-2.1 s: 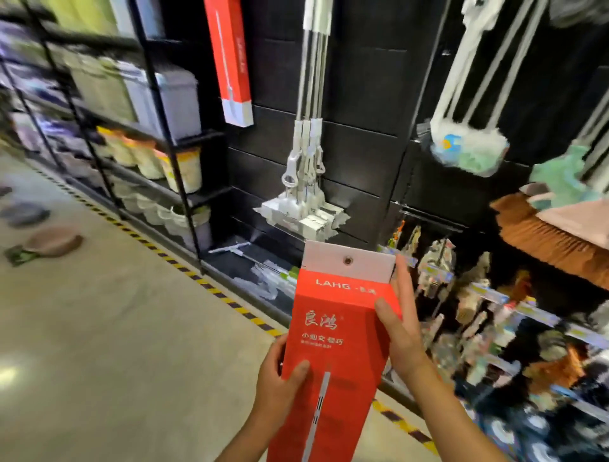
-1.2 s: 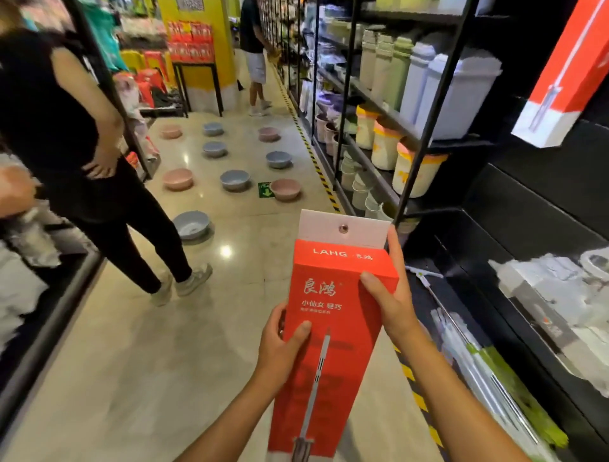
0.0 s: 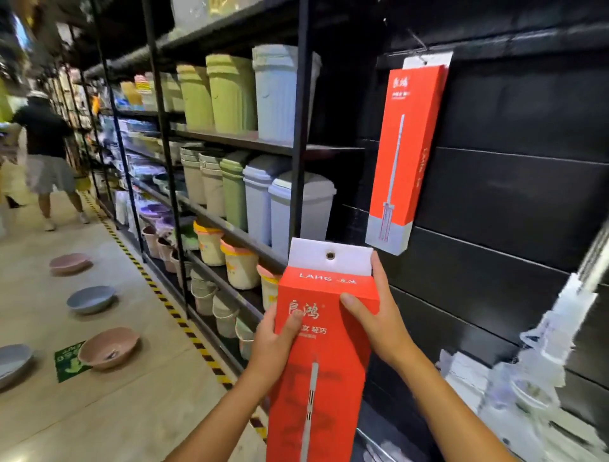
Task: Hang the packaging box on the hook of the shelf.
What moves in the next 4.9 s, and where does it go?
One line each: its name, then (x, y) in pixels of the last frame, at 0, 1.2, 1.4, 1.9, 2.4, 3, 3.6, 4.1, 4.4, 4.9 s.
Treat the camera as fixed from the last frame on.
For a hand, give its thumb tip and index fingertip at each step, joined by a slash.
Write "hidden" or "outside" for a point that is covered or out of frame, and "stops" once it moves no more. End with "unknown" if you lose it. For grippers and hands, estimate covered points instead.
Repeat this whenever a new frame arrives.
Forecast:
red and white mop box: (316, 395) (358, 159) (360, 146) (365, 139) (385, 144) (392, 147) (386, 146) (389, 152) (389, 152) hidden
left hand: (301, 312)/(299, 302) (346, 72)/(362, 83) (349, 58)/(365, 73) (353, 56)/(371, 70) (378, 71)/(390, 93) (382, 73)/(389, 90) (383, 80)/(386, 91) (386, 206)/(390, 193) (401, 314)/(408, 305) outside
right hand: (339, 293)/(366, 248) (376, 52)/(382, 37) (375, 38)/(379, 24) (379, 38)/(387, 34) (403, 58)/(413, 54) (409, 59)/(430, 56) (411, 82)/(416, 70) (411, 210)/(430, 195) (420, 329)/(440, 321) outside

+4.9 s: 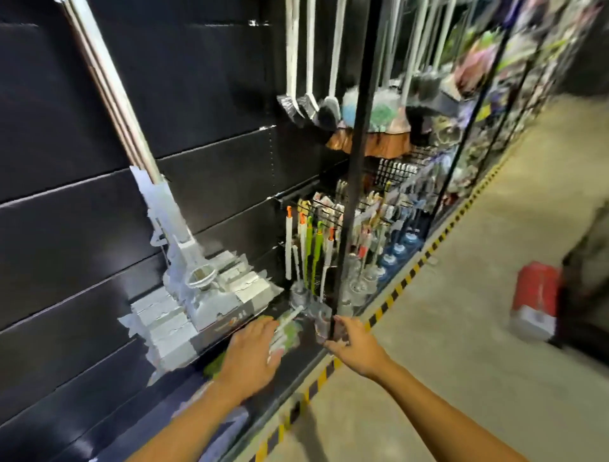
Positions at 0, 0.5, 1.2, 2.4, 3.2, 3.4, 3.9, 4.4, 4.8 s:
red and white mop box: (538, 293) (538, 293) (538, 293) (538, 293) (538, 293) (542, 296) (537, 295) (539, 252) (558, 216)
left hand: (281, 351)/(277, 328) (432, 328)/(430, 307) (552, 280)/(550, 275) (581, 245)/(573, 243) (541, 306)/(525, 304) (547, 306)/(530, 311) (534, 301)/(516, 304) (537, 254)/(522, 255) (564, 225)/(540, 226)
right hand: (323, 342)/(333, 318) (488, 347)/(502, 333) outside outside (555, 298)/(556, 295) (551, 303)/(552, 300) (556, 302)/(557, 299) (568, 267)/(569, 267) (591, 198)/(578, 206)

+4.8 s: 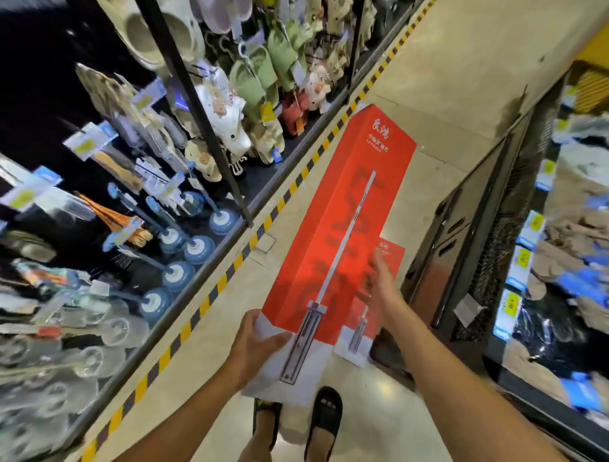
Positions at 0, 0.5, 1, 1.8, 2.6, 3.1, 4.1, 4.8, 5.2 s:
red and white mop box: (338, 252) (280, 228) outside hidden hidden hidden hidden hidden hidden
left hand: (293, 335)/(269, 317) (214, 358)/(187, 311) outside unknown
right hand: (371, 246)/(354, 254) (303, 182)/(279, 209) outside/(10, 434) unknown

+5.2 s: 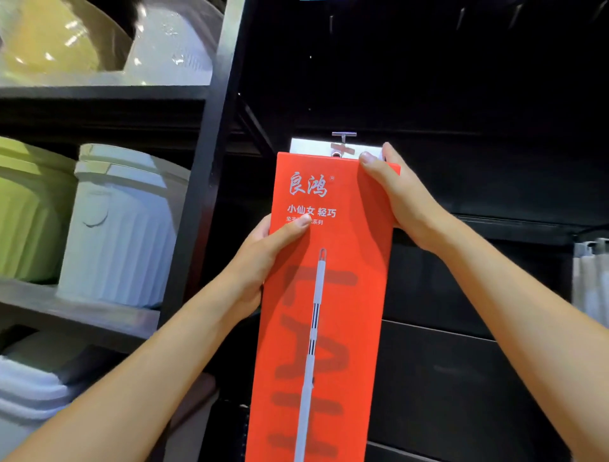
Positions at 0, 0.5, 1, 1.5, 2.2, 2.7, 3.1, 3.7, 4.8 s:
red and white mop box: (319, 343) (317, 340) (319, 342) (318, 332) (321, 335) (318, 356) (318, 356) hidden hidden
left hand: (307, 220)/(309, 217) (308, 227)/(310, 222) (312, 237)/(314, 236) (316, 241)/(319, 244) (320, 260)/(288, 232) outside/(401, 447) unknown
right hand: (360, 153)/(381, 157) (357, 166)/(369, 171) (358, 183)/(373, 176) (353, 198)/(369, 209) (356, 246)/(370, 222) outside unknown

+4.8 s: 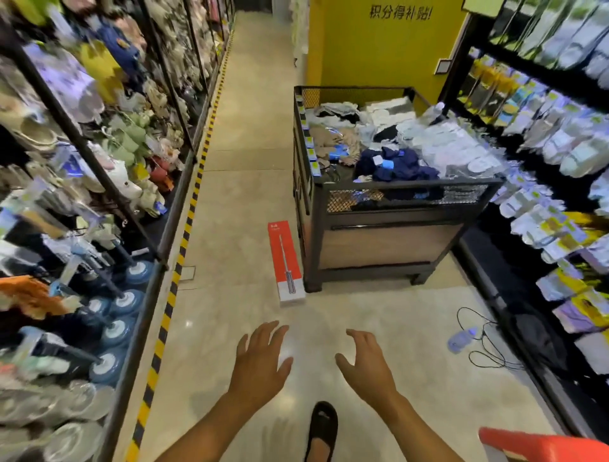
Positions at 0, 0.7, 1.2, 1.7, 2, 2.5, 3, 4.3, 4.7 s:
red and white mop box: (285, 259) (285, 259) (285, 259) (285, 259) (284, 259) (282, 265) (274, 257) (256, 246) (253, 236)
left hand: (293, 355)/(286, 327) (267, 245)/(264, 235) (264, 247)/(260, 243) (275, 288)/(271, 288) (276, 284)/(276, 289) (272, 283)/(271, 291) (266, 269)/(265, 277) (236, 230)/(230, 244) (229, 196)/(222, 207)
right hand: (336, 353)/(348, 329) (284, 237)/(288, 228) (282, 251)/(286, 247) (291, 281)/(295, 278) (298, 286)/(298, 286) (293, 282)/(294, 287) (280, 267)/(282, 272) (263, 233)/(263, 249) (260, 221)/(258, 232)

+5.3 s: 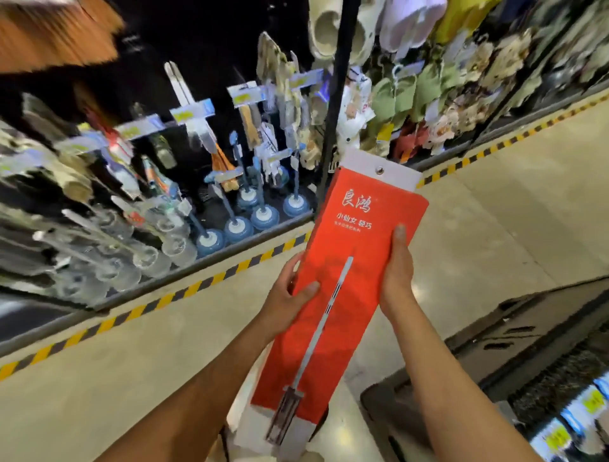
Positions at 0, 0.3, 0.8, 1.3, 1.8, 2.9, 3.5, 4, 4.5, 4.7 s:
red and white mop box: (328, 305) (181, 363) hidden hidden hidden hidden hidden hidden hidden hidden
left hand: (321, 282)/(308, 252) (153, 315)/(142, 283) outside unknown
right hand: (394, 223)/(372, 227) (207, 257)/(212, 257) outside unknown

